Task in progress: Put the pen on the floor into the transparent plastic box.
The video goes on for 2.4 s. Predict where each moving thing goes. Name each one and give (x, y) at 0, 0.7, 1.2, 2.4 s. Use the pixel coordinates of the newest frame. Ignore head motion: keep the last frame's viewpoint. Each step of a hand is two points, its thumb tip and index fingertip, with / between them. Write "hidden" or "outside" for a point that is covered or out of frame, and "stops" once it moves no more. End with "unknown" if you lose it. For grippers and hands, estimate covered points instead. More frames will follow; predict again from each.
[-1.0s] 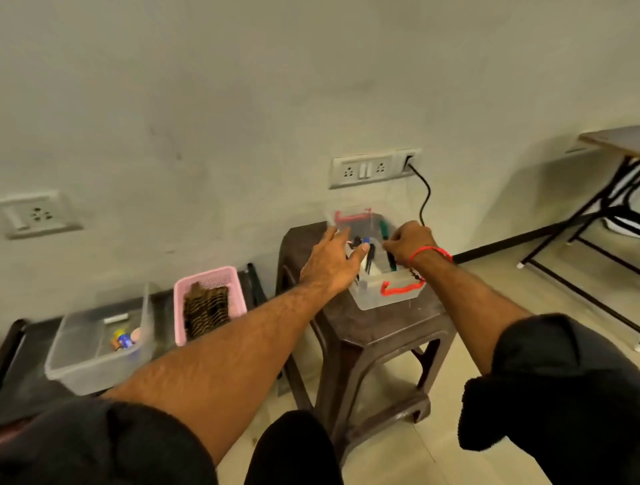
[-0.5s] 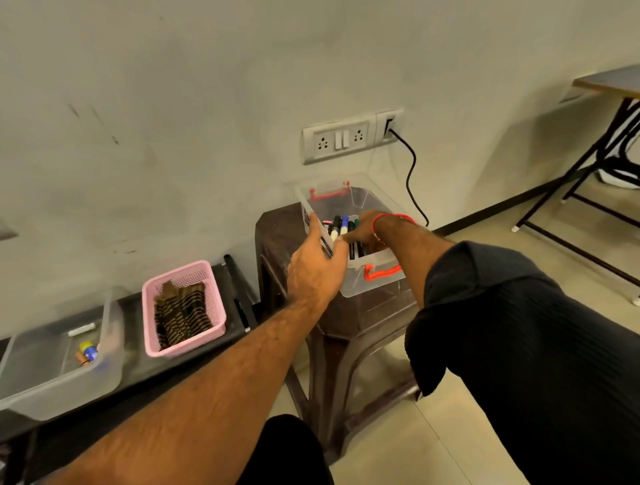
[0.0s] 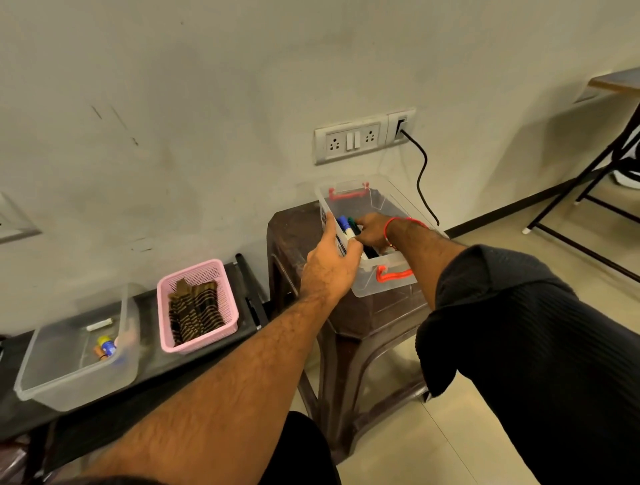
transparent plastic box with red handles: (372, 232) (379, 235) (364, 232) (343, 336)
left hand: (356, 236)/(326, 211) (381, 251)/(346, 223) (376, 266)/(332, 227) outside
right hand: (353, 246)/(352, 235) (429, 231)/(433, 221) (420, 216)/(435, 201) outside

